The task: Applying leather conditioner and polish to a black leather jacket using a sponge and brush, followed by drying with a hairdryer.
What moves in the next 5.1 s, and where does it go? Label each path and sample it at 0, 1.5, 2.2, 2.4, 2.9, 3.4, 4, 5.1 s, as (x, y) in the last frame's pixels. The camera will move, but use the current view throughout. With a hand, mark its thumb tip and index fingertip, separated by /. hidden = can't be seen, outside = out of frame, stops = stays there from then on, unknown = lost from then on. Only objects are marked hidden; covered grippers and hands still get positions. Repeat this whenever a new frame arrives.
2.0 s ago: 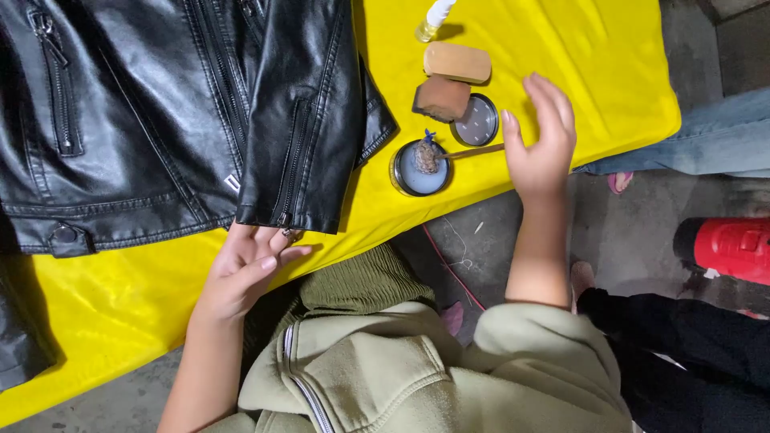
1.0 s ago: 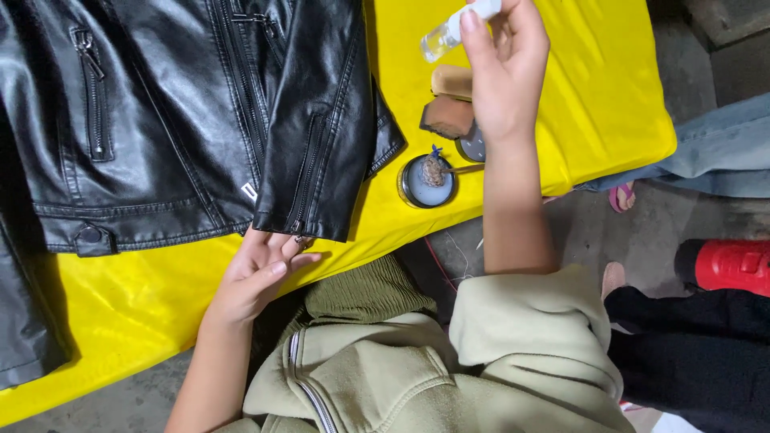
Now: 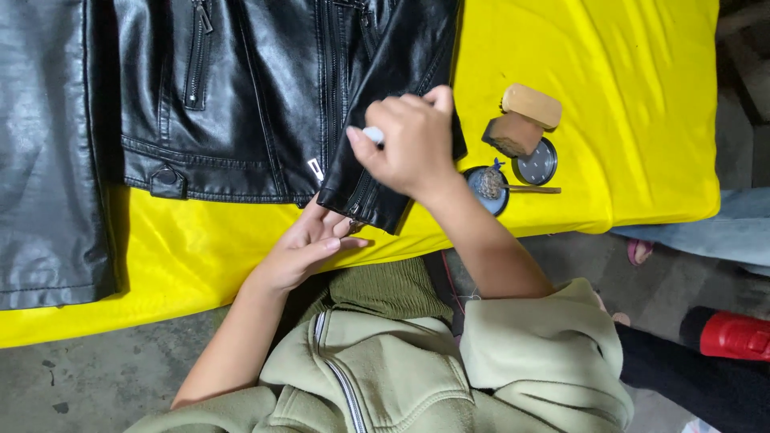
small clear spray bottle with white nozzle: (373, 136) (421, 146) (444, 143) (419, 190) (431, 148) (458, 152) (569, 46) (527, 55)
right hand: (351, 136)/(377, 134) (396, 142)/(423, 145) (418, 138)/(446, 141) (391, 203)/(419, 185) (407, 147)/(437, 145) (442, 159)/(442, 139) (550, 40)/(562, 57) (513, 152)/(522, 114)

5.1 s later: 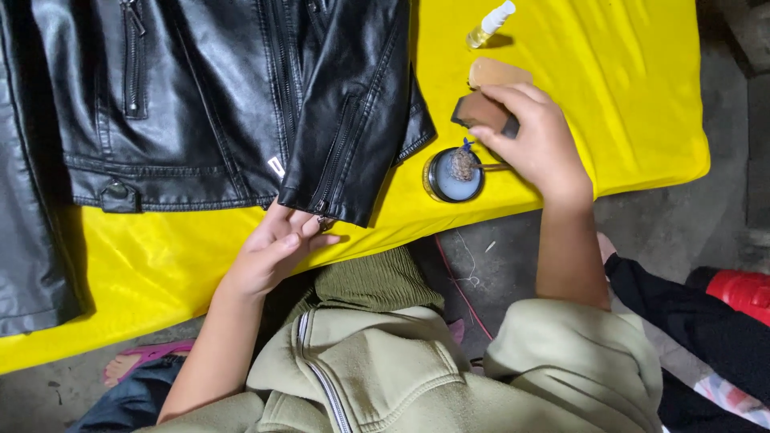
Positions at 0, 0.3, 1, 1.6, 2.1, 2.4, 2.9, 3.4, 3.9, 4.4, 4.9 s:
brown hexagonal sponge: (482, 113) (460, 112) (349, 164) (330, 197) (327, 213) (304, 206) (268, 193) (291, 155) (311, 100) (319, 72) (354, 115)
right hand: (477, 131)/(482, 90) (473, 122)/(470, 85) (379, 172)/(363, 164) (347, 199)/(333, 194) (343, 212)/(330, 207) (334, 212)/(325, 206) (292, 192)/(281, 190) (315, 155)/(299, 148) (336, 98)/(322, 88) (347, 77)/(333, 61) (372, 119)/(358, 115)

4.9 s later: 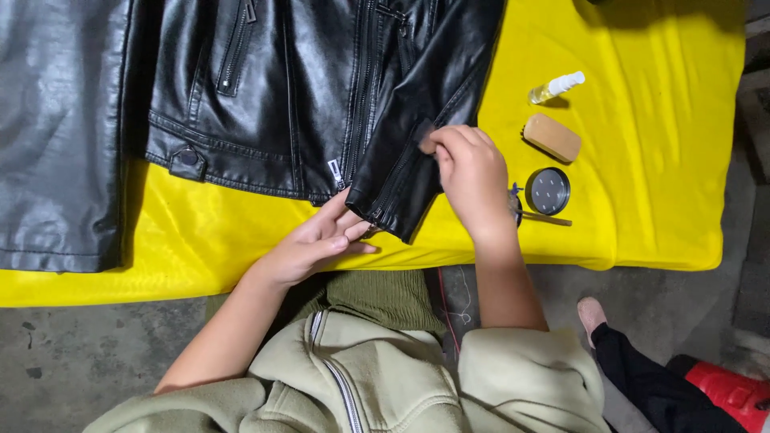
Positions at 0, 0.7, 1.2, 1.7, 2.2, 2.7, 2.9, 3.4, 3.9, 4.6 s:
brown hexagonal sponge: (427, 140) (397, 194) (378, 200) (400, 127) (391, 187) (576, 136) (596, 136) stops
polish dauber with wooden stick handle: (527, 214) (527, 214) (527, 214) (527, 214) (527, 214) (527, 214) (527, 214) (527, 214) (525, 209) (503, 221)
right hand: (440, 147)/(429, 140) (410, 201)/(401, 195) (399, 208)/(388, 199) (416, 141)/(409, 125) (402, 196)/(392, 185) (589, 148)/(634, 96) (608, 143)/(650, 89) (604, 142)/(637, 106) (564, 218)/(559, 204) (533, 241)/(522, 225)

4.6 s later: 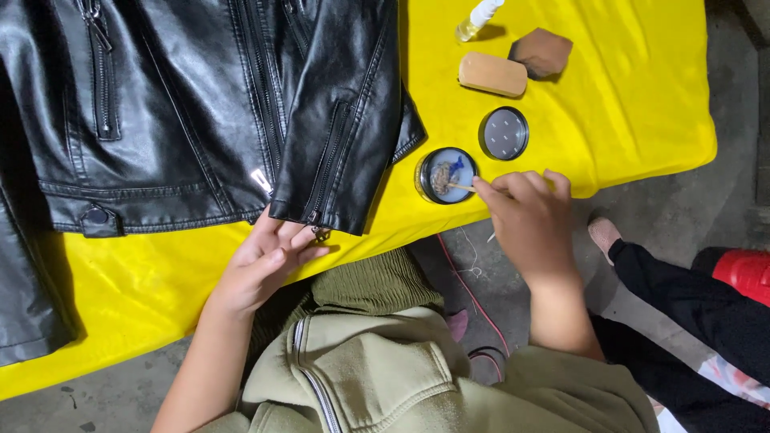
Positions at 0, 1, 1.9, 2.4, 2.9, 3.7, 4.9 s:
polish dauber with wooden stick handle: (457, 185) (327, 136) (349, 112) (328, 127) (336, 152) (330, 143) (363, 203)
right hand: (492, 198)/(474, 186) (351, 150)/(343, 143) (372, 125)/(363, 116) (354, 143)/(343, 135) (371, 160)/(355, 149) (345, 159)/(342, 149) (396, 207)/(385, 202)

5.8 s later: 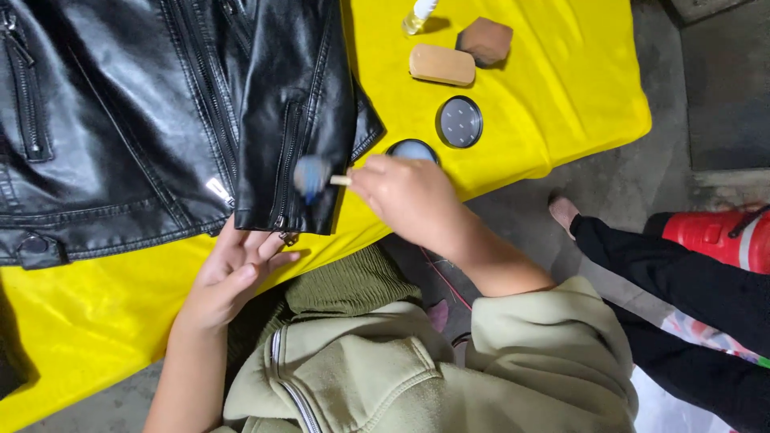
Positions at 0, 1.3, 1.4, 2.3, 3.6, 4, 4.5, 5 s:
polish dauber with wooden stick handle: (328, 178) (350, 159) (349, 150) (367, 162) (434, 162) stops
right hand: (354, 182)/(353, 182) (377, 165)/(379, 162) (376, 162)/(378, 156) (402, 171)/(389, 169) (501, 84)/(527, 48) (455, 77)/(450, 29) (483, 81)/(498, 33) (427, 23)/outside

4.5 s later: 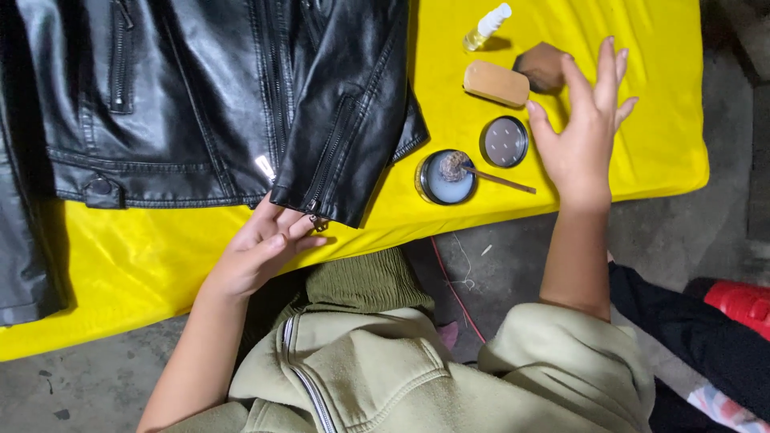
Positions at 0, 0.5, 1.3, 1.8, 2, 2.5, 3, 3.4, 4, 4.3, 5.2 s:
small clear spray bottle with white nozzle: (486, 26) (484, 32) (408, 126) (303, 189) (315, 182) (335, 165) (345, 129) (326, 194) (342, 185) (352, 169) (363, 197)
right hand: (534, 105)/(557, 60) (486, 42)/outside (392, 126)/(380, 126) (273, 204)/(306, 182) (284, 192)/(320, 176) (307, 170)/(345, 162) (319, 130)/(354, 127) (301, 199)/(335, 190) (318, 190)/(350, 179) (330, 173)/(360, 165) (338, 205)/(365, 188)

